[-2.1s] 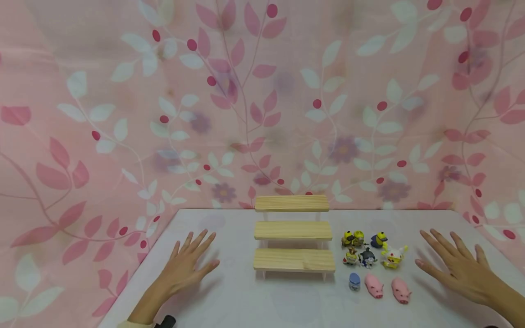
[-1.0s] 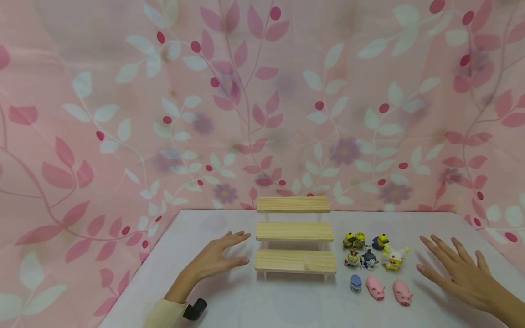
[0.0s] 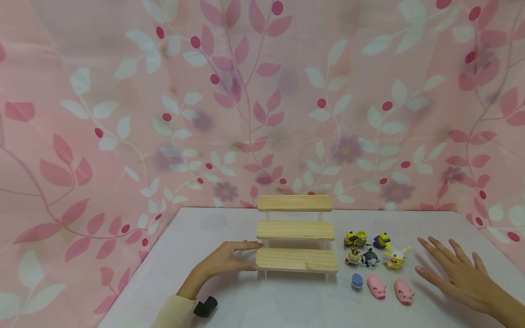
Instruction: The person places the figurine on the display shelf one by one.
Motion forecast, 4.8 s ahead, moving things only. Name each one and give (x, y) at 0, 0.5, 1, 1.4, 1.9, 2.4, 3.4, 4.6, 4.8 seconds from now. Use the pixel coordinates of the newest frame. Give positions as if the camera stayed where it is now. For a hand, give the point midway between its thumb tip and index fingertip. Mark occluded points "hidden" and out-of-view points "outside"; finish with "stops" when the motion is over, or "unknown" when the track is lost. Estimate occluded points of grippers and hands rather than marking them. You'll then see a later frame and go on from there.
pink pig figurine: (404, 292) (404, 292) (404, 292) (404, 292) (404, 292) (404, 292) (404, 292) (402, 285) (395, 280)
right hand: (419, 253) (418, 255) (416, 262) (417, 268) (410, 281) (408, 288) (405, 297) (400, 287) (392, 284)

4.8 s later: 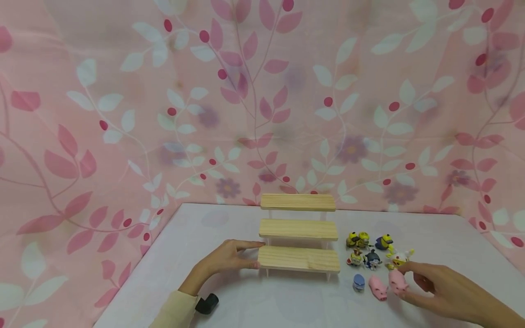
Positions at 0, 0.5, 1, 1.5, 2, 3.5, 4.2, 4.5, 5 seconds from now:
pink pig figurine: (398, 282) (376, 270) (357, 261) (338, 260) (316, 256) (275, 255) stops
right hand: (394, 285) (375, 277) (356, 268) (337, 267) (314, 260) (272, 257) (270, 257) (274, 256) (292, 262)

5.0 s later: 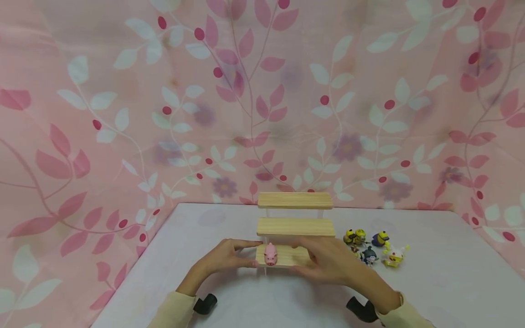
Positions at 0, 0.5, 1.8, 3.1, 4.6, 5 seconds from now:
right hand: (290, 260) (305, 264) (339, 270) (367, 285) (375, 292) (375, 290)

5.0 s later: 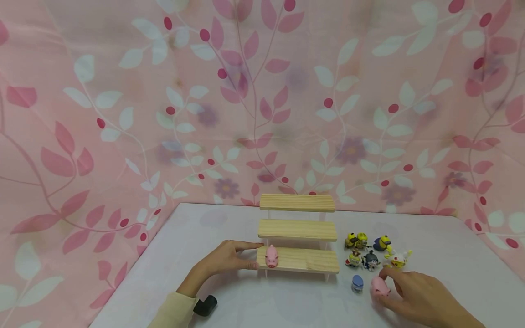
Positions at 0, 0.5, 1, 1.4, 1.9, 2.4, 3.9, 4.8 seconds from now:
pink pig figurine: (379, 287) (375, 279) (364, 269) (348, 261) (330, 257) (316, 255) (301, 257) (301, 258)
right hand: (377, 294) (369, 285) (359, 275) (344, 267) (326, 262) (312, 261) (301, 260) (323, 266)

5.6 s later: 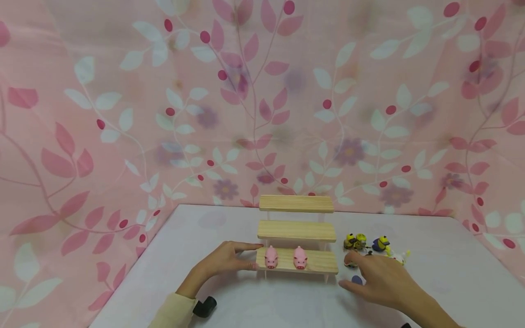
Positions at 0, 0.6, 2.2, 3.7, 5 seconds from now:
small blue figurine: (357, 281) (357, 281) (358, 278) (332, 255) (324, 258)
right hand: (341, 278) (349, 283) (355, 283) (330, 259) (329, 258)

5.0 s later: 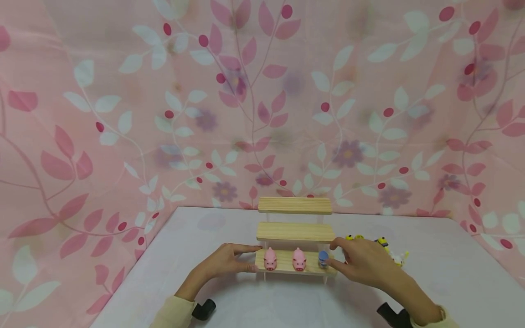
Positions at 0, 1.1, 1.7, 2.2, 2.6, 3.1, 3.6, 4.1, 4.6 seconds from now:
cream figurine with brown hat and red accent: (352, 260) (352, 260) (353, 260) (354, 260) (356, 257) (356, 248) (337, 239) (311, 233) (287, 230)
right hand: (328, 259) (344, 256) (350, 259) (351, 260) (354, 259) (352, 249) (335, 239) (308, 234) (285, 228)

